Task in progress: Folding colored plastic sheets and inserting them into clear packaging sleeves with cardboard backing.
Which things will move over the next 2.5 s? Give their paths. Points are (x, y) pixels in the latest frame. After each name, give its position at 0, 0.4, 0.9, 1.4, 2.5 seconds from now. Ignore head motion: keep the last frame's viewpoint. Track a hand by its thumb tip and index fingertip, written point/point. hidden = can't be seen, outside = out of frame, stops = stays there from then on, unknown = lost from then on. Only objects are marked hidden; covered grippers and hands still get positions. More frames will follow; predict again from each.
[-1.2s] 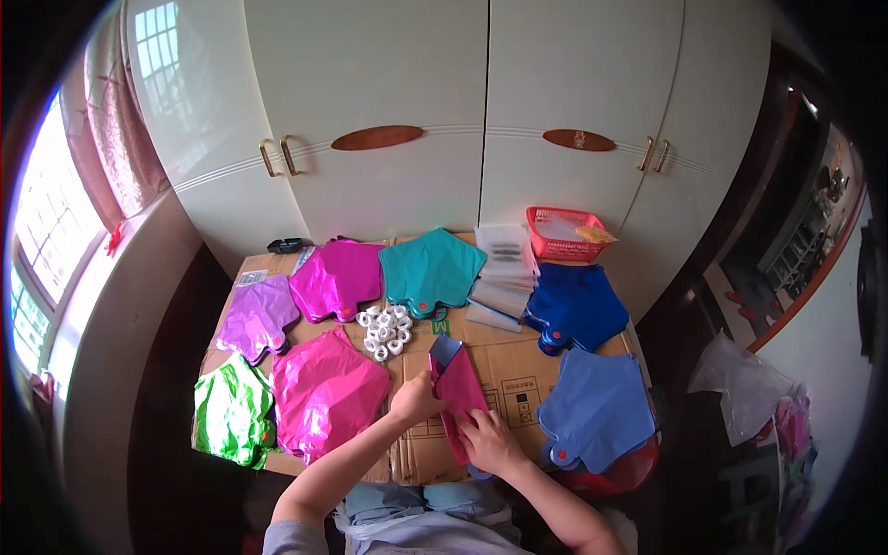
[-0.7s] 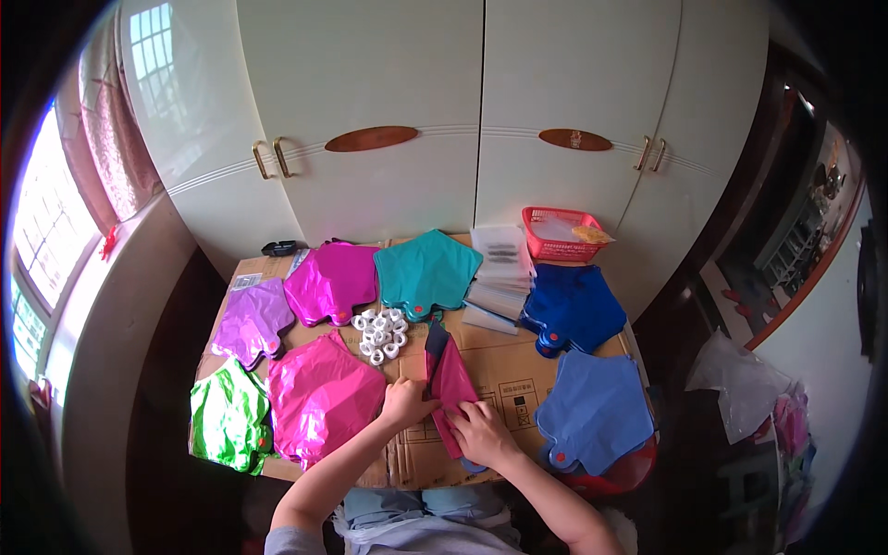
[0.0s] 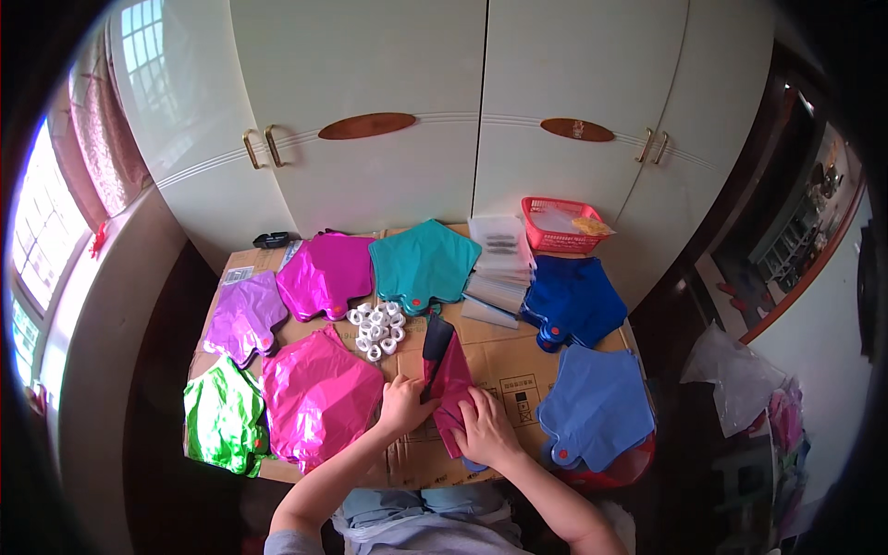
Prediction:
magenta and blue foil sheet bundle: (451, 386) (450, 387) (449, 387) (454, 416) (470, 429)
left hand: (439, 403)/(423, 393) (438, 403)/(425, 390) (433, 402)/(419, 394) (432, 410)/(437, 400) (437, 423)/(454, 400)
right hand: (455, 427)/(464, 401) (455, 427)/(463, 402) (454, 427)/(462, 403) (454, 427)/(462, 403) (478, 397)/(465, 389)

